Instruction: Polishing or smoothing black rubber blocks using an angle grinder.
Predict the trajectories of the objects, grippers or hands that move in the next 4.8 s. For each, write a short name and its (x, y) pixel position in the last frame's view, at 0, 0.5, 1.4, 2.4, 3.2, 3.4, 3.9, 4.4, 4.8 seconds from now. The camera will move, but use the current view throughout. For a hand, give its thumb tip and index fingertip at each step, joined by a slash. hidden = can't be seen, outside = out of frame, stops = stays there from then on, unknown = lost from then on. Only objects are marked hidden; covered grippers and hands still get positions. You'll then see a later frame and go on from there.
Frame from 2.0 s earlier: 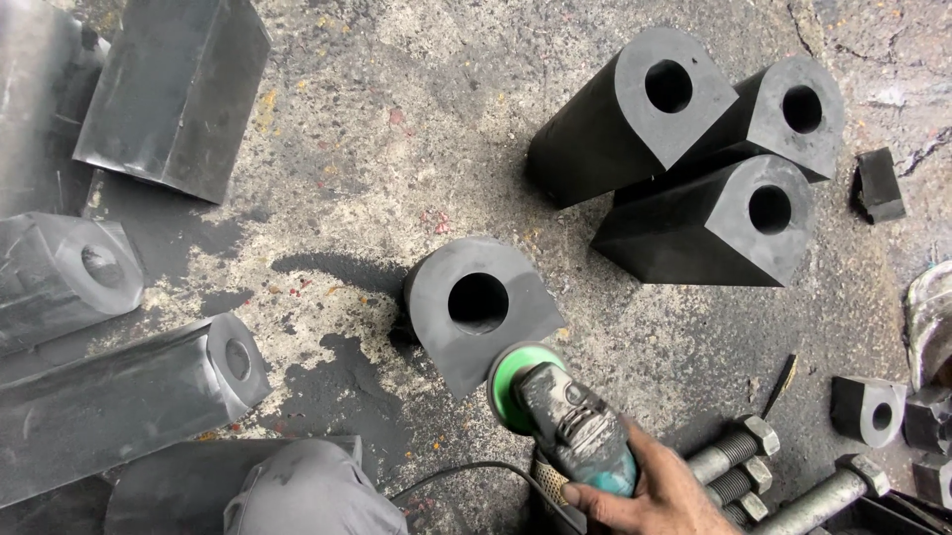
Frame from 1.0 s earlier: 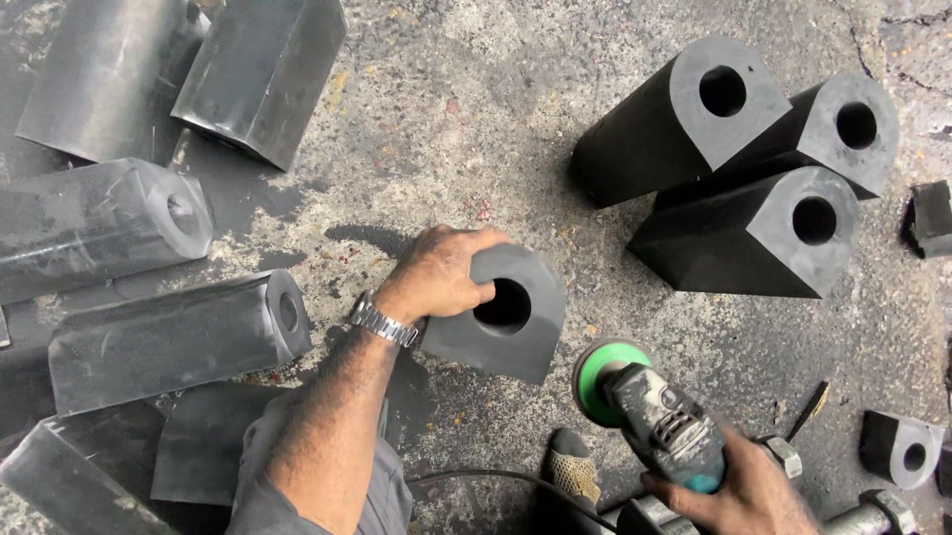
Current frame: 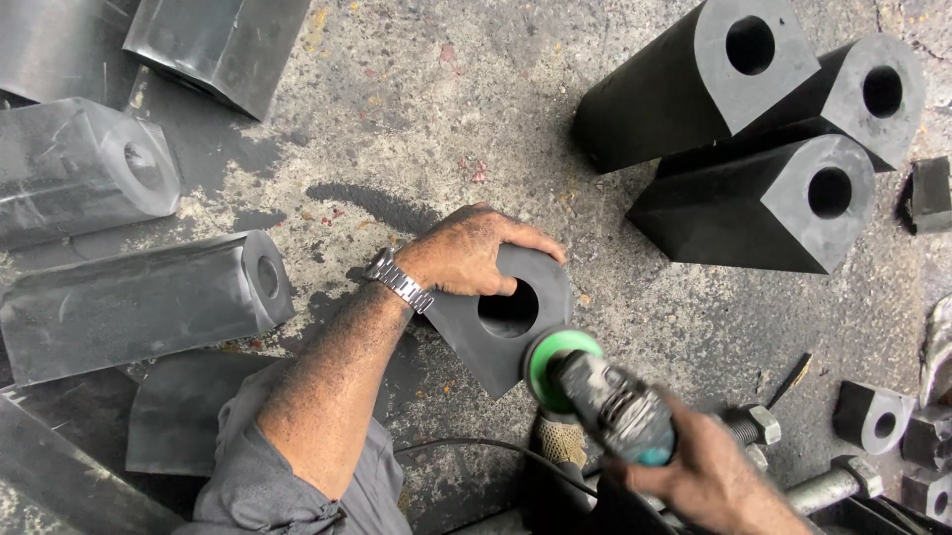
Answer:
angle grinder with green pad: (626, 418) (641, 380) (617, 409) (699, 375) (607, 416) (649, 374) (637, 368) (607, 436) (603, 444)
left hand: (508, 291)/(559, 259) (508, 290)/(555, 256) (541, 234)/(525, 223) (493, 311)/(453, 263) (522, 248)/(526, 217) (522, 233)/(519, 191) stops
right hand: (614, 475)/(626, 400) (615, 445)/(639, 393) (601, 459)/(613, 388) (672, 399)/(700, 391) (599, 464)/(628, 386) (609, 419)/(651, 375) (611, 424)/(640, 367) (619, 485)/(624, 404) (610, 491)/(627, 405)

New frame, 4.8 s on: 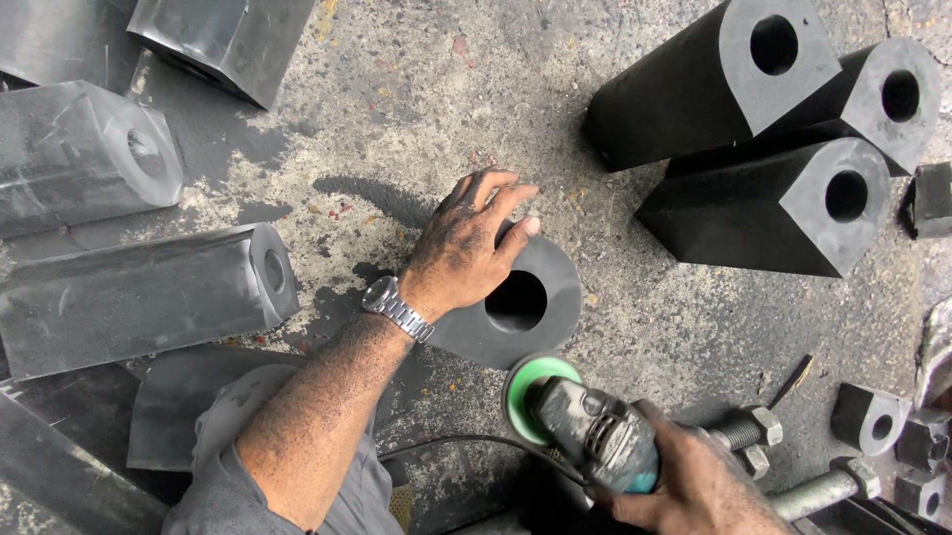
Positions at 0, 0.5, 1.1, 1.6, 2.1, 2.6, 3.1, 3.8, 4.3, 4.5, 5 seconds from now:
angle grinder with green pad: (613, 446) (620, 444) (612, 452) (639, 428) (696, 397) (640, 414) (632, 408) (662, 370) (702, 329) (724, 361) (599, 442)
black D-shaped rubber block with hole: (509, 305) (511, 304) (512, 302) (513, 302) (508, 302) (507, 304) (507, 306) (508, 304) (504, 302) (506, 293) (499, 279)
left hand: (534, 227)/(529, 190) (534, 225)/(530, 189) (537, 224)/(532, 188) (536, 225)/(532, 189) (535, 224)/(529, 189) (531, 223)/(527, 187) (529, 222)/(526, 188) (527, 219)/(526, 187) (521, 225)/(500, 184) (501, 289)/(461, 238) (496, 270)/(501, 195)
right hand: (620, 494)/(636, 407) (614, 498)/(636, 412) (605, 501)/(630, 419) (609, 481)/(637, 410) (654, 439)/(687, 404) (613, 463)/(663, 398) (614, 458)/(656, 391) (624, 415)/(665, 370) (665, 365)/(692, 338) (689, 400)/(724, 377) (580, 487)/(616, 403)

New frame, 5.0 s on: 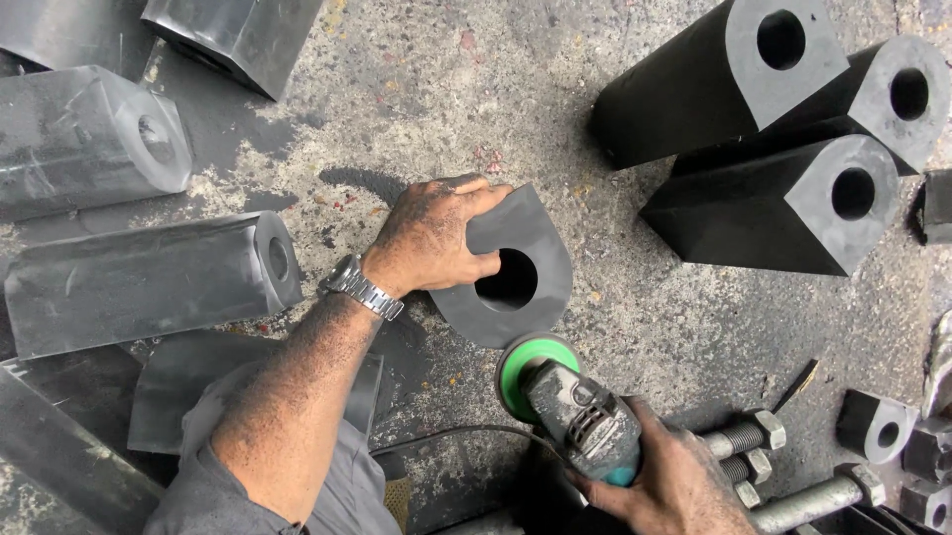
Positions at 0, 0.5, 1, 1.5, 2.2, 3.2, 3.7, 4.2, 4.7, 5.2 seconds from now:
angle grinder with green pad: (598, 437) (603, 423) (598, 436) (641, 403) (646, 399) (602, 432) (601, 440) (634, 402) (618, 389) (586, 412)
black D-shaped rubber block with hole: (501, 272) (497, 270) (499, 271) (499, 269) (500, 272) (481, 284) (481, 293) stops
left hand: (498, 263)/(505, 188) (490, 257)/(501, 185) (493, 263)/(505, 187) (494, 260)/(507, 186) (492, 261)/(509, 187) (486, 284)/(526, 223) (523, 220)/(507, 211) (524, 215)/(505, 207) stops
right hand: (578, 481)/(615, 399) (584, 470)/(619, 388) (588, 482)/(625, 403) (627, 440)/(642, 388) (612, 441)/(655, 378) (601, 481)/(619, 402) (604, 487)/(621, 401) (610, 460)/(634, 393) (606, 444)/(622, 379) (587, 460)/(592, 386)

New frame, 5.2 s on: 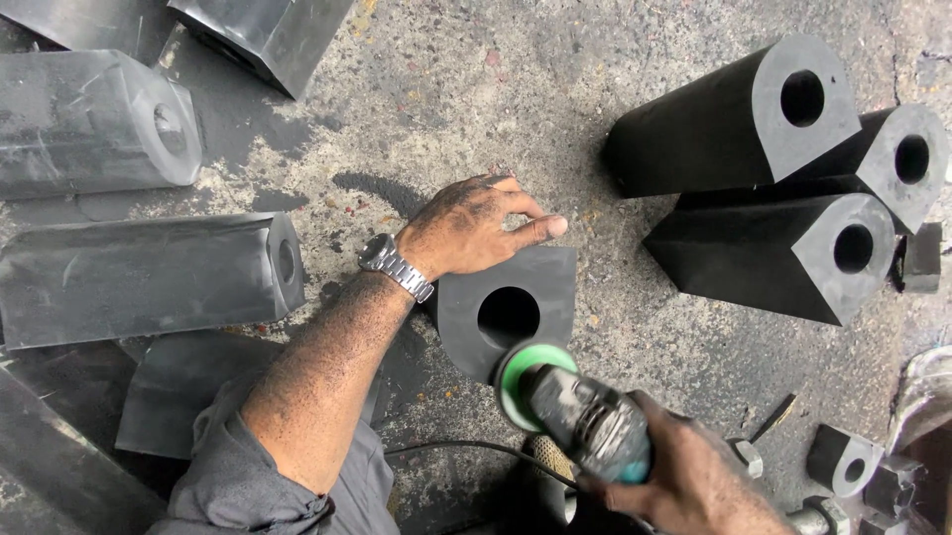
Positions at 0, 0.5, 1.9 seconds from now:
angle grinder with green pad: (604, 437) (630, 424) (725, 369)
black D-shaped rubber block with hole: (504, 309) (508, 312) (496, 326)
left hand: (558, 234)/(534, 228) (559, 230)/(534, 225) (485, 324)/(410, 260)
right hand: (605, 486)/(610, 410) (609, 472)/(624, 403) (694, 392)/(720, 391)

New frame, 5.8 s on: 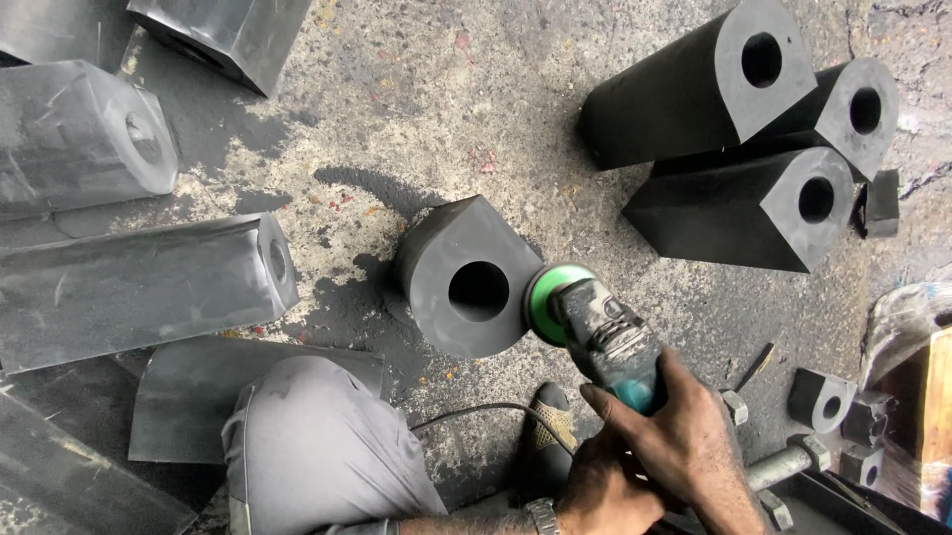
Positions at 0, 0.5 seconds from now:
angle grinder with green pad: (622, 357) (592, 348)
right hand: (592, 397)/(645, 379) (565, 387)/(609, 353)

